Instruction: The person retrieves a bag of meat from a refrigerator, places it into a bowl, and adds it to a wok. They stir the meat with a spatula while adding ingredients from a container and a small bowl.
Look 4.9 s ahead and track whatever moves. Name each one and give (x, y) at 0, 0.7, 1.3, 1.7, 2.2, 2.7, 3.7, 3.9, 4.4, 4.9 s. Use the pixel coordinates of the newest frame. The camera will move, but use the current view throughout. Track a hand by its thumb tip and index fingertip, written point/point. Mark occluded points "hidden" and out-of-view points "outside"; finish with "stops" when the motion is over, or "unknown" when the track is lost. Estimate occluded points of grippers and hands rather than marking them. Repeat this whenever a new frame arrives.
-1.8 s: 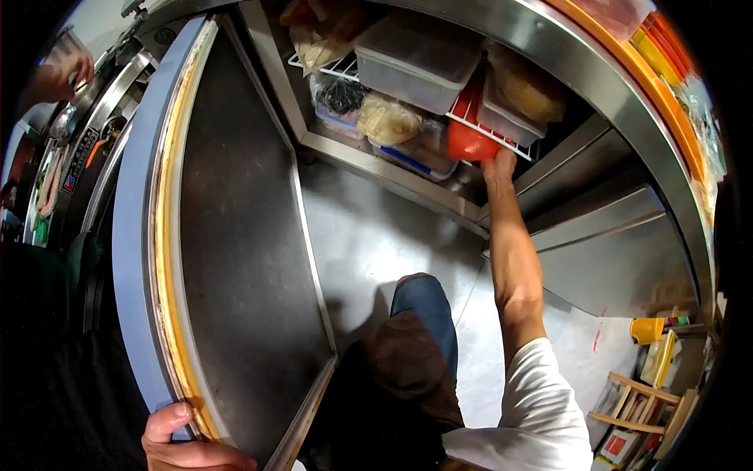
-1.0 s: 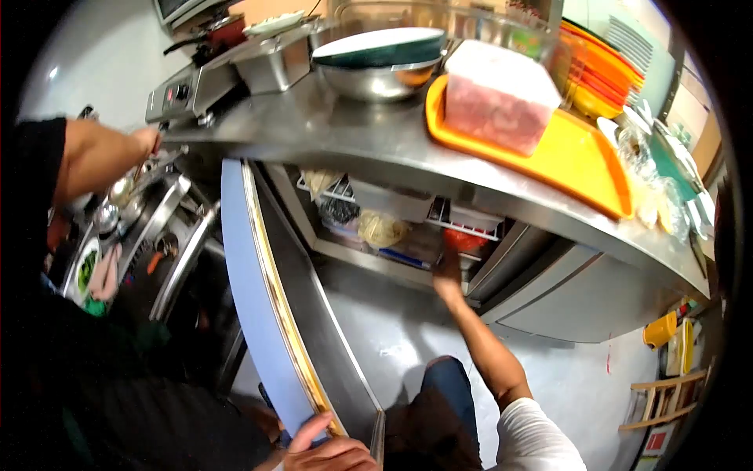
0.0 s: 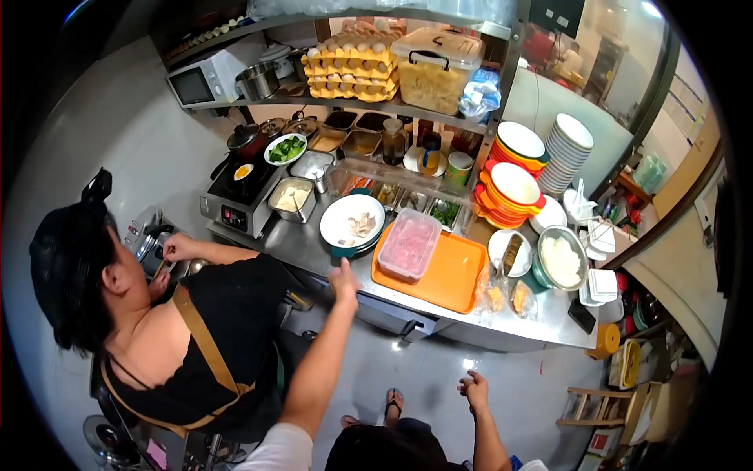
white and teal bowl with handles: (352, 221) (356, 214) (359, 410) outside outside outside (98, 418) stops
pale meat pieces: (362, 224) (360, 218) (368, 400) (261, 469) outside outside (113, 412) (113, 415) (119, 400) (119, 400)
long metal spatula: hidden hidden hidden (119, 423) (119, 423) (116, 417) (88, 419) (92, 410) (85, 402) (85, 401)
left hand: (344, 260)/(351, 274) (343, 235)/(346, 239) (335, 437)/(335, 430) outside outside outside (106, 434)/(108, 430) stops
right hand: (465, 381)/(468, 371) (467, 401)/(465, 397) (401, 397)/(394, 407) outside outside (131, 431)/(131, 419) (101, 410)/(99, 407) (103, 402)/(102, 398) (99, 399)/(100, 396) (98, 396)/(98, 392)

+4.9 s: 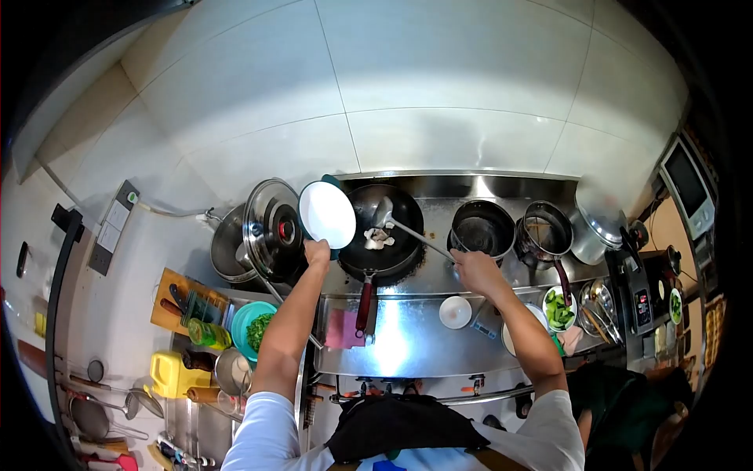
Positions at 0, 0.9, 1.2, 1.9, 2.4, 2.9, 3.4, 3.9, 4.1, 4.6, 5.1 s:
white and teal bowl with handles: (327, 214) (262, 372) (234, 446) outside outside outside outside hidden hidden hidden hidden
pale meat pieces: (378, 239) (378, 239) (378, 239) (378, 239) (378, 239) (378, 239) (368, 240) (369, 235) (364, 239) (362, 239) (367, 237)
long metal spatula: (412, 233) (392, 260) (397, 264) hidden hidden (366, 292) (387, 276) (377, 256) (371, 264) (371, 253) (368, 252)
left hand: (322, 242)/(311, 238) (275, 407)/(276, 399) (255, 469)/(258, 463) outside outside (293, 457)/(293, 450) (385, 393)/(384, 385) (380, 398)/(381, 393) stops
right hand: (457, 265)/(452, 256) (417, 288)/(414, 278) (420, 276)/(428, 257) (301, 384)/(290, 365) (297, 403)/(292, 383) (399, 324)/(404, 305) (422, 307)/(420, 288) (410, 292)/(412, 282) (406, 299)/(404, 282) (404, 289)/(404, 273) (398, 277)/(399, 268)

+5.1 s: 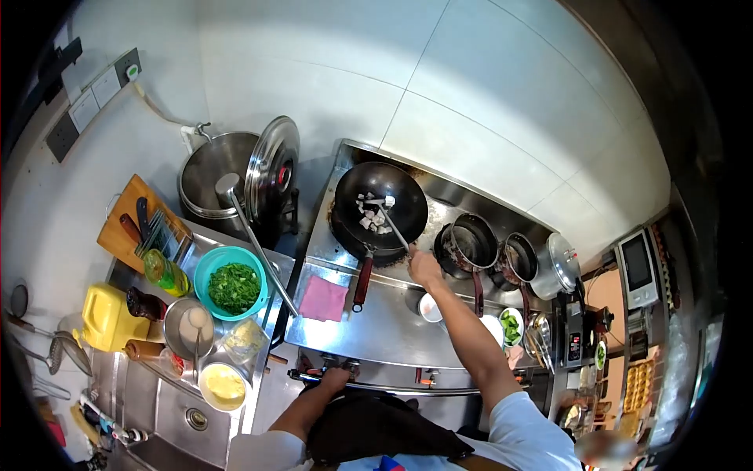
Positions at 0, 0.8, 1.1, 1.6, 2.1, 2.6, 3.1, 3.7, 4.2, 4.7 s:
long metal spatula: (394, 228) (409, 242) (417, 238) (419, 247) (429, 248) (421, 245) (421, 244) (414, 263) (420, 275) (408, 267)
left hand: (343, 379)/(344, 379) (344, 379)/(345, 376) (342, 379)/(345, 375) (343, 379)/(344, 377) (342, 379)/(343, 376) (344, 382)/(345, 376) (342, 378)/(344, 377) (343, 377)/(344, 376) (344, 376)/(348, 370) (323, 375)/(318, 368)
right hand: (413, 261)/(413, 253) (433, 278)/(430, 265) (442, 274)/(439, 265) (446, 281)/(439, 269) (457, 279)/(453, 270) (448, 283)/(442, 269) (433, 291)/(434, 275) (421, 308)/(420, 301) (421, 317)/(423, 308) (419, 320)/(415, 318)

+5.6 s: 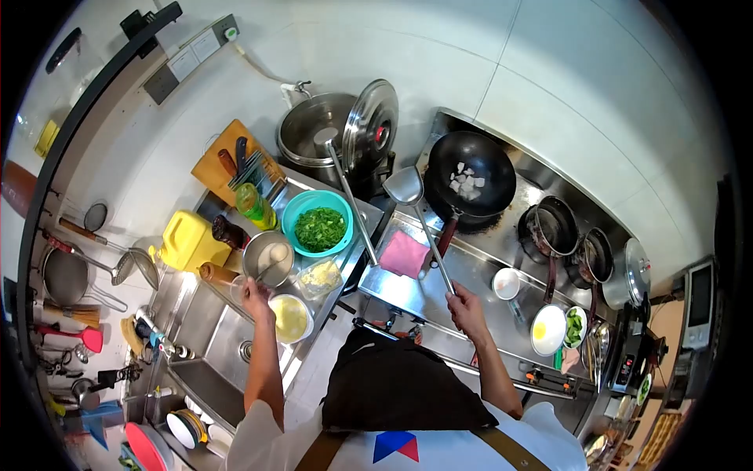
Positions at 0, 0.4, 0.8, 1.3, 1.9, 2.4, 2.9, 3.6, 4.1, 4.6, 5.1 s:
long metal spatula: (428, 235) (418, 234) (404, 233) (376, 239) (326, 257) (323, 260) (298, 267) (478, 232) (526, 216) (545, 197) (505, 210)
small metal ladle: (266, 267) (259, 269) (273, 266) (272, 268) (267, 273) (271, 272) (246, 275) (411, 180) (469, 147) (506, 161) (472, 160)
left hand: (249, 279)/(253, 281) (253, 272)/(253, 274) (265, 272)/(267, 272) (255, 278)/(262, 276) (244, 287)/(253, 285) (245, 284)/(253, 282) (218, 290)/(228, 287) (394, 179)/(400, 180) (490, 148)/(484, 146) (516, 180)/(520, 177) (487, 164)/(483, 164)
right hand: (450, 296)/(448, 282) (445, 298)/(444, 283) (434, 299)/(434, 284) (413, 303)/(411, 286) (379, 310)/(378, 292) (376, 314)/(376, 297) (344, 306)/(343, 290) (487, 285)/(481, 276) (518, 263)/(525, 251) (529, 262)/(542, 245) (498, 269)/(506, 254)

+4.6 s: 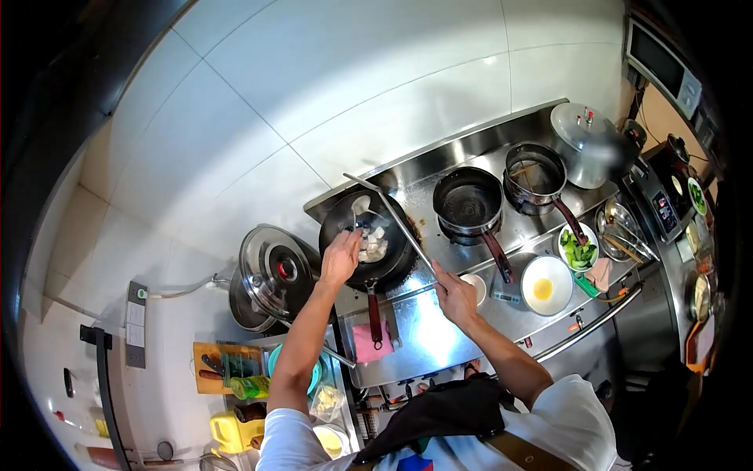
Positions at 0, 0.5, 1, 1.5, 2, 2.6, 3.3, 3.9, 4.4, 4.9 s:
long metal spatula: (399, 221) (380, 266) (386, 276) (378, 292) (298, 405) (290, 406) (280, 407) (290, 427) (348, 318) (386, 248)
small metal ladle: (356, 217) (332, 247) (334, 251) (328, 268) (266, 431) (286, 435) (268, 434) (252, 433) (288, 313) (332, 244)
left hand: (359, 241)/(360, 233) (327, 254)/(329, 253) (329, 258)/(330, 256) (308, 278)/(317, 274) (274, 452)/(277, 443) (283, 438)/(284, 434) (272, 447)/(277, 440) (250, 450)/(256, 444) (277, 333)/(284, 324) (344, 270)/(343, 264)
right hand: (437, 288)/(435, 263) (418, 316)/(415, 297) (418, 321)/(418, 300) (411, 322)/(405, 320) (339, 411)/(335, 410) (324, 414)/(321, 415) (326, 421)/(319, 412) (322, 433)/(320, 429) (392, 358)/(388, 341) (432, 310)/(425, 287)

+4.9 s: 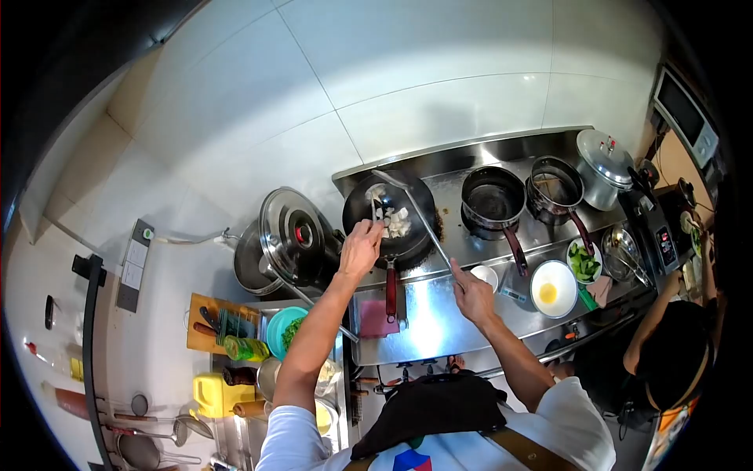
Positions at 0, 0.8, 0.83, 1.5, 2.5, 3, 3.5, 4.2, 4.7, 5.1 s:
pale meat pieces: (394, 221) (394, 221) (394, 221) (394, 221) (377, 204) (379, 229) (374, 223) (371, 240) (378, 237) (377, 236)
long metal spatula: (424, 219) (382, 276) (374, 282) (317, 310) (400, 229) (404, 248) (404, 232) (404, 241) (406, 247) (385, 263)
small metal ladle: (374, 205) (334, 255) (326, 262) (279, 388) (285, 385) stops
left hand: (381, 232)/(382, 225) (309, 275)/(317, 269) (301, 287)/(309, 280) (272, 410)/(274, 404) (327, 400)/(322, 397) (344, 393)/(342, 390) (347, 393)/(346, 387) (382, 387)/(383, 382) (416, 384)/(418, 381) (412, 390)/(418, 382)
right hand: (456, 286)/(454, 262) (416, 311)/(410, 300) (410, 317)/(403, 306) (360, 331)/(355, 326) (422, 251)/(421, 248) (452, 272)/(440, 257) (441, 255)/(439, 247) (443, 264)/(432, 251) (434, 273)/(439, 265) (386, 292)/(391, 298)

